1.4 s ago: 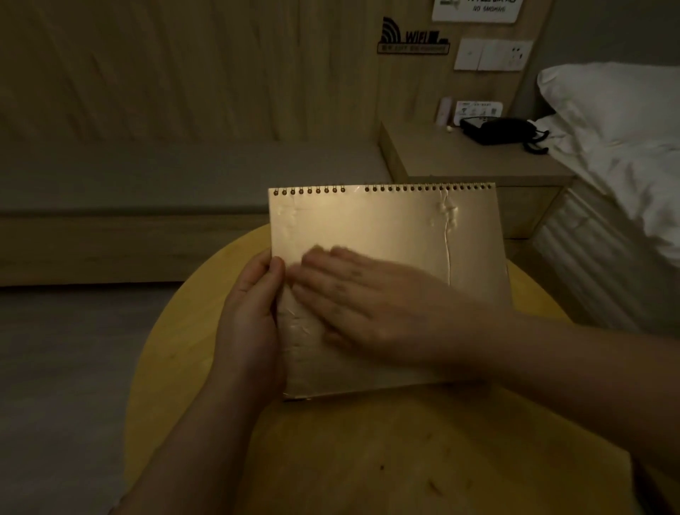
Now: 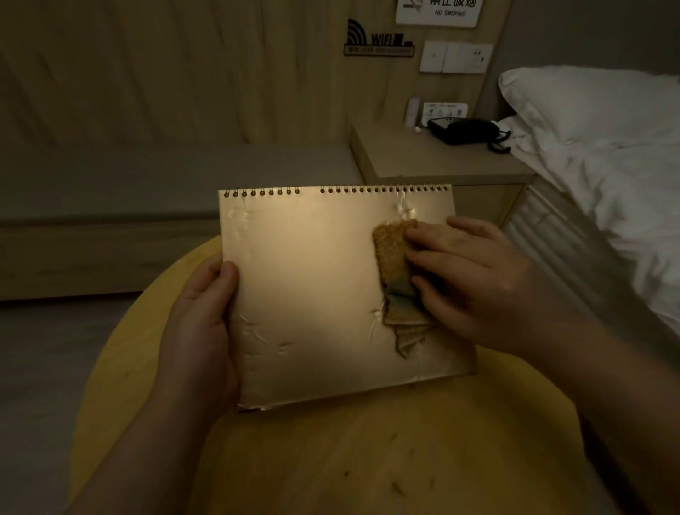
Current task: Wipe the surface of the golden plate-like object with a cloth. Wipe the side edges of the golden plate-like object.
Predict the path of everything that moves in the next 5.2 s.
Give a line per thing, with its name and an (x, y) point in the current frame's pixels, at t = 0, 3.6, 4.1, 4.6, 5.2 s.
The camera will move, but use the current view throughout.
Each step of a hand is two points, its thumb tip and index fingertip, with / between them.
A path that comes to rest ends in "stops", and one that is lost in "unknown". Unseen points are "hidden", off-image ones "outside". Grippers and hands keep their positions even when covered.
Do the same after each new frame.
red and gold desk calendar: (346, 292) (395, 295) (388, 296) (393, 298) (393, 299)
green and yellow cloth: (406, 281) hidden (545, 353) (601, 333) (270, 385)
left hand: (230, 264)/(253, 248) (164, 313)/(222, 305) (157, 318)/(212, 311) (167, 312)/(220, 307) (174, 322)/(233, 330)

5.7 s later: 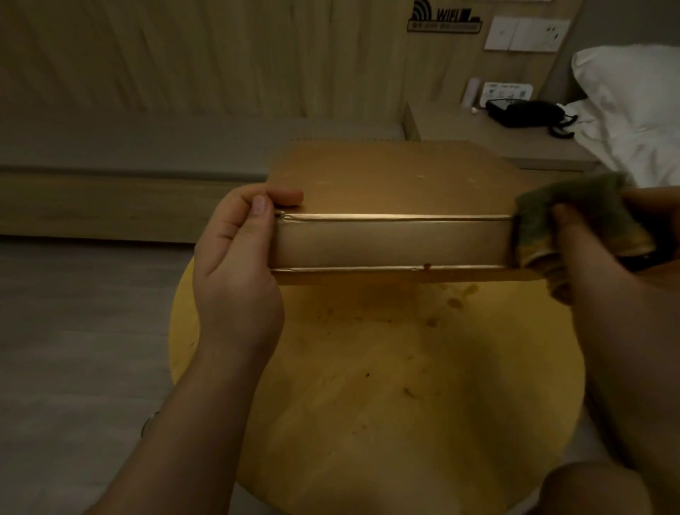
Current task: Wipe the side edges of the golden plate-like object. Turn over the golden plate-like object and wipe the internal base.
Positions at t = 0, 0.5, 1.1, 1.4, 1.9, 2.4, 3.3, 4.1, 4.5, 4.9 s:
red and gold desk calendar: (409, 210) (404, 207) (406, 188) (410, 206) (414, 203) (412, 207) (411, 202) (402, 214) (403, 225) (392, 215)
green and yellow cloth: (579, 225) (487, 233) (396, 234) (420, 247) (458, 268) (326, 265) (431, 270) (604, 257) (580, 248) (554, 270)
left hand: (253, 201)/(293, 194) (250, 197)/(295, 189) (250, 197)/(289, 194) (264, 199)/(298, 196) (268, 195)/(304, 192) (268, 202)/(295, 201) (273, 203)/(308, 199) (263, 223)/(297, 216) (261, 258)/(260, 198) (280, 258)/(281, 220)
right hand: (540, 200)/(553, 209) (459, 217)/(474, 203) (381, 231)/(403, 213) unknown

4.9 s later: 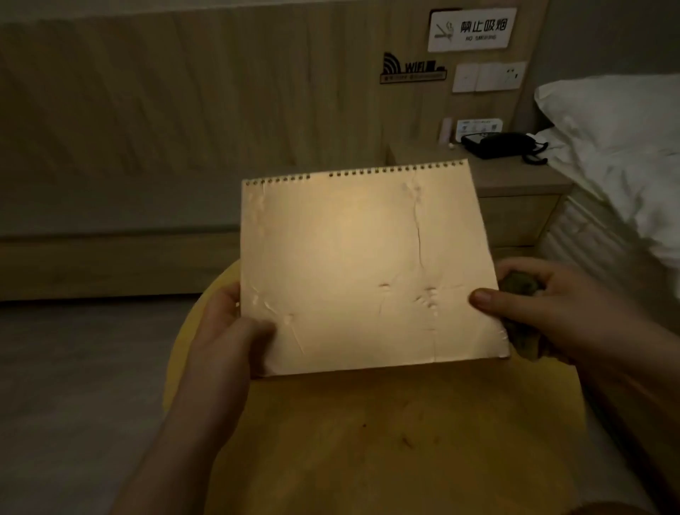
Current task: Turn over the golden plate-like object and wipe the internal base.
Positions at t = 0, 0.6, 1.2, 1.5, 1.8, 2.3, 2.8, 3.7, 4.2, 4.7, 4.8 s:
red and gold desk calendar: (367, 271) (401, 255) (409, 230) (364, 193) (330, 241) (367, 274) (345, 266) (346, 264) (363, 270) (355, 261) (355, 260)
green and yellow cloth: (523, 313) (598, 255) (549, 260) (445, 265) (520, 260) (487, 252) (441, 329) (437, 361) (427, 253) (474, 340) (483, 336)
left hand: (265, 320)/(265, 283) (250, 274)/(260, 277) (401, 279)/(339, 229) (368, 292)/(348, 229) (272, 251)/(271, 228) (287, 299)/(304, 268) (264, 289)/(284, 267) (265, 287)/(282, 266) (277, 292)/(294, 269) (274, 287)/(292, 265) (275, 286)/(294, 265)
right hand: (472, 291)/(468, 293) (524, 197)/(502, 213) (494, 187)/(489, 211) (389, 193)/(409, 241) (513, 201)/(488, 229) (482, 248)/(476, 222) (449, 333)/(437, 305) (444, 359)/(425, 342) (452, 249)/(423, 230) (465, 366)/(443, 337) (499, 346)/(477, 305)

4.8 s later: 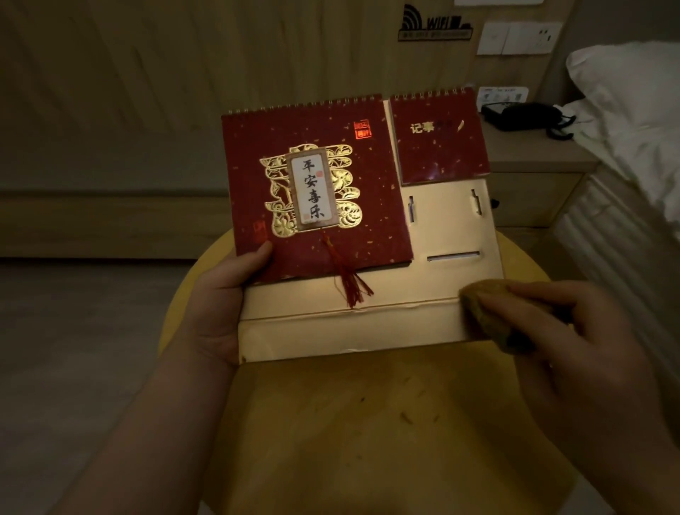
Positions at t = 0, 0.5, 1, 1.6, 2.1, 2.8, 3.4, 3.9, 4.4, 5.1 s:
red and gold desk calendar: (363, 225) (386, 225) (358, 224) (370, 230) (371, 223) (348, 220) (372, 232) (368, 247) (353, 240) (370, 244)
green and yellow cloth: (499, 313) (294, 331) (460, 302) (276, 342) (283, 323) (483, 294) (377, 328) (452, 248) (456, 354) (535, 272)
left hand: (275, 248)/(297, 227) (306, 248)/(326, 227) (278, 251)/(300, 227) (298, 248)/(326, 240) (293, 244)/(327, 237) (269, 243)/(297, 226) (287, 254)/(317, 238) (280, 261)/(303, 247) (271, 258)/(294, 245) (283, 269)/(305, 249)
right hand: (517, 325)/(496, 280) (295, 333)/(285, 311) (457, 303)/(447, 286) (275, 342)/(265, 318) (296, 325)/(277, 314) (505, 311)/(480, 269) (378, 336)/(370, 300) (480, 256)/(454, 225) (477, 370)/(437, 344) (495, 219)/(510, 262)

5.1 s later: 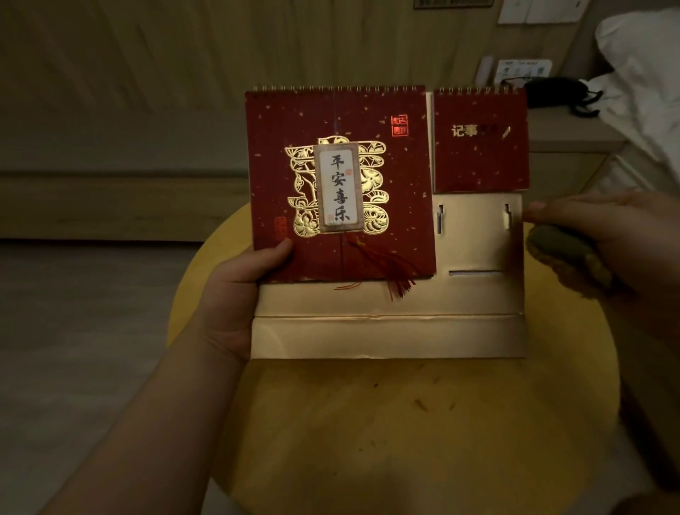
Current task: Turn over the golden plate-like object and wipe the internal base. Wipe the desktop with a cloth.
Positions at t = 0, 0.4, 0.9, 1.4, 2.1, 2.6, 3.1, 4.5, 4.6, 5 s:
red and gold desk calendar: (388, 223) (405, 224) (442, 206) (528, 133) (493, 174) stops
green and yellow cloth: (568, 255) (574, 255) (614, 269) (678, 222) (576, 235) (591, 248) (525, 269) (512, 287) (494, 287) (479, 288)
left hand: (295, 250)/(318, 229) (303, 247)/(323, 228) (315, 221)/(283, 192) (401, 136)/(377, 95) (401, 173)/(406, 157) (397, 173)/(402, 147) (515, 274)/(507, 243) (482, 238)/(484, 251) (471, 245)/(464, 257) (418, 255)/(411, 234)
right hand: (525, 197)/(542, 243) (526, 202)/(521, 237) (592, 200)/(567, 215) (646, 162)/(652, 149) (561, 197)/(556, 190) (581, 205)/(577, 229) (531, 245)/(511, 246) (545, 241)/(543, 232) (528, 248)/(519, 240) (464, 306)/(447, 265)

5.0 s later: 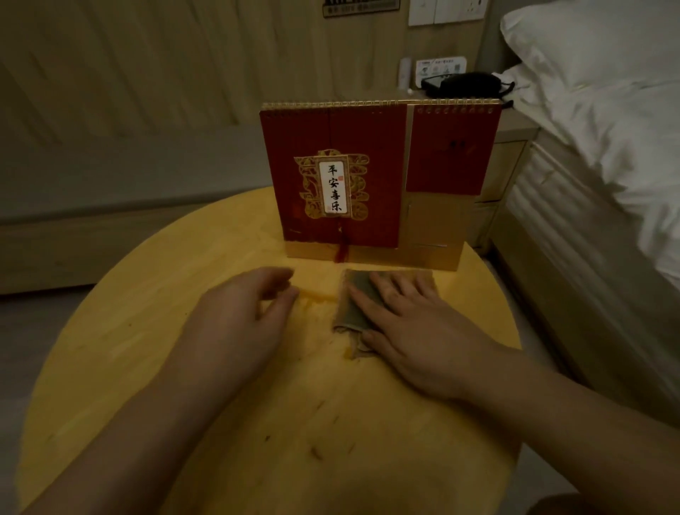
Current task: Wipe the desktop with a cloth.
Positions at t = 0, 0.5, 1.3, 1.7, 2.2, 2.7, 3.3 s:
green and yellow cloth: (380, 306) (255, 297) (228, 331) (212, 317) (88, 278) (99, 325) (129, 315)
left hand: (298, 285)/(298, 259) (166, 411)/(149, 345) (164, 412)/(154, 351) (132, 340)/(150, 333) (82, 308)/(102, 302) (63, 337)/(59, 299) (105, 298)/(87, 301)
right hand: (364, 330)/(350, 284) (224, 321)/(224, 280) (190, 361)/(197, 308) (210, 287)/(222, 269) (95, 244)/(78, 242) (124, 308)/(118, 277) (152, 291)/(166, 287)

